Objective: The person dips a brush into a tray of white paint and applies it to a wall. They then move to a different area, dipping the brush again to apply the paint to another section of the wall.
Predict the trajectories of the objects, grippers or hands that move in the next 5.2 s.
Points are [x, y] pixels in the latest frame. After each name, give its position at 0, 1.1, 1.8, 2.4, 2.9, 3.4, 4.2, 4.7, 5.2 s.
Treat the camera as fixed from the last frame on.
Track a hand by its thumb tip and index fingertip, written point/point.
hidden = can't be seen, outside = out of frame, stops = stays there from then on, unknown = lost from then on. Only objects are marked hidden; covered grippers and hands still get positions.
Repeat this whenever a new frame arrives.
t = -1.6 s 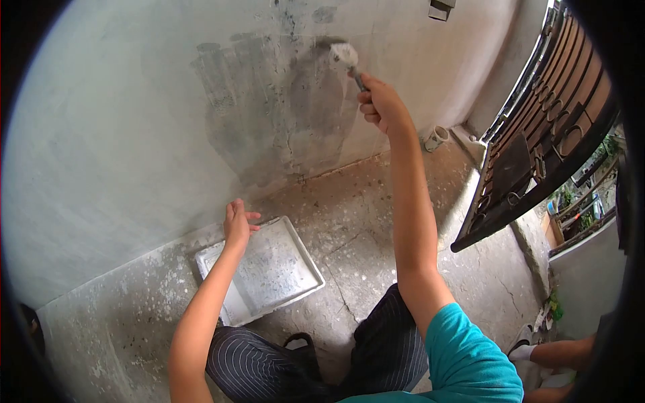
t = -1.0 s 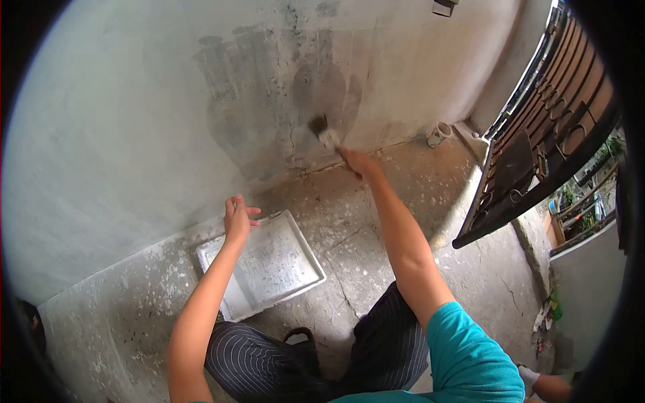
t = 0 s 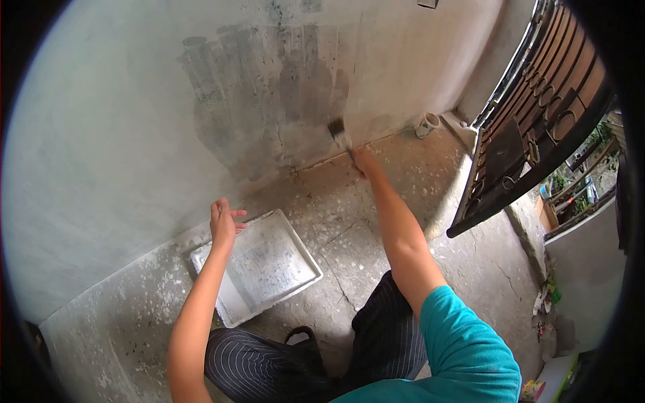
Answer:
paintbrush with white-stained handle: [343, 139] hidden [139, 163] [281, 250] [289, 283] [254, 244] [207, 177] [190, 148] [168, 104]
left hand: [223, 198]/[228, 200] [190, 219]/[192, 222] [237, 258]/[240, 255] [257, 270]/[258, 269] [237, 266]/[241, 262] [219, 272]/[216, 270] stops
right hand: [352, 142]/[350, 155] [233, 48]/[223, 62] [155, 166]/[165, 150] [304, 246]/[309, 242] [299, 281]/[302, 278] [267, 234]/[275, 246] [214, 192]/[215, 202] [195, 162]/[192, 162] [178, 133]/[175, 148]

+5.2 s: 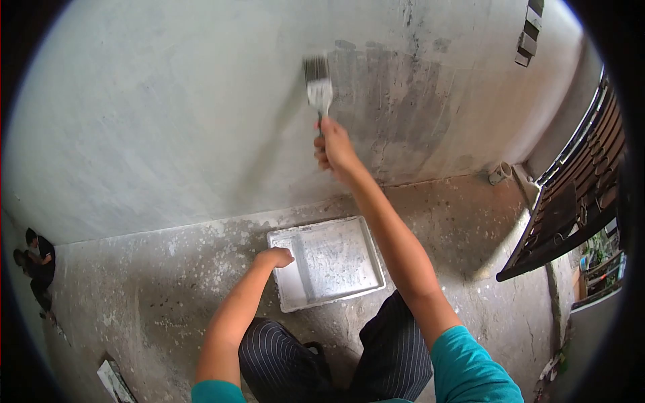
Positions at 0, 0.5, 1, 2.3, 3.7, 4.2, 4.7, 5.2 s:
paintbrush with white-stained handle: [319, 93] [323, 179] [307, 93] [324, 170] [324, 193] [319, 76] [335, 208] [315, 87]
right hand: [324, 121]/[315, 133] [325, 191]/[323, 196] [320, 121]/[313, 136] [330, 182]/[325, 192] [326, 201]/[323, 209] [329, 107]/[316, 111] [332, 210]/[330, 214] [331, 117]/[319, 121]

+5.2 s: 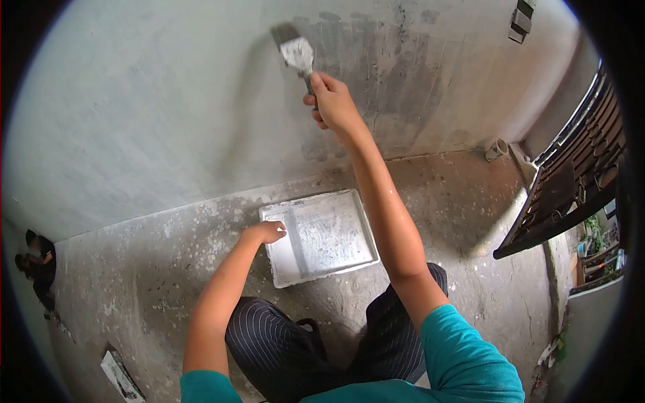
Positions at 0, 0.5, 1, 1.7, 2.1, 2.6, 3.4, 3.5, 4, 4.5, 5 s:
paintbrush with white-stained handle: [297, 54] [325, 169] [307, 45] [341, 147] [328, 35] [307, 165] [305, 169] [314, 180] [279, 73] [301, 153] [293, 127]
right hand: [314, 82]/[303, 88] [327, 171]/[324, 179] [323, 76]/[311, 83] [343, 159]/[341, 164] [336, 67]/[325, 69] [304, 171]/[302, 176] [309, 174]/[306, 181] [312, 180]/[310, 188] [290, 103]/[278, 107] [301, 162]/[299, 168] [303, 144]/[297, 149]

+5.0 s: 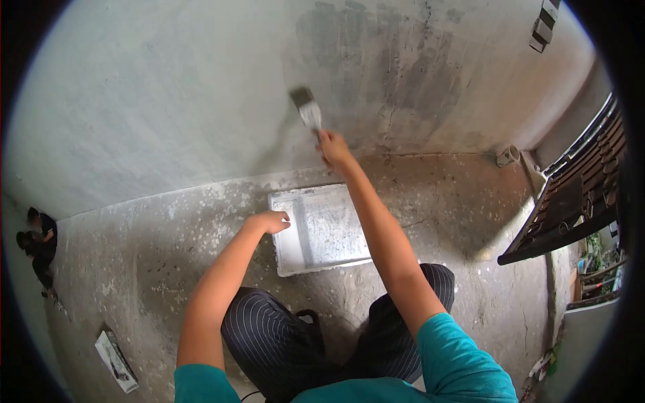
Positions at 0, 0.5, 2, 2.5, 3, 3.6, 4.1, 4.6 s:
paintbrush with white-stained handle: [310, 114] [306, 84] [305, 247] [305, 237] [312, 231] [307, 189] [305, 10] [352, 96]
right hand: [319, 131]/[313, 136] [319, 102]/[309, 107] [320, 248]/[315, 245] [326, 236]/[316, 233] [335, 223]/[333, 222] [322, 194]/[332, 203] [329, 35]/[315, 60] [358, 110]/[353, 122]

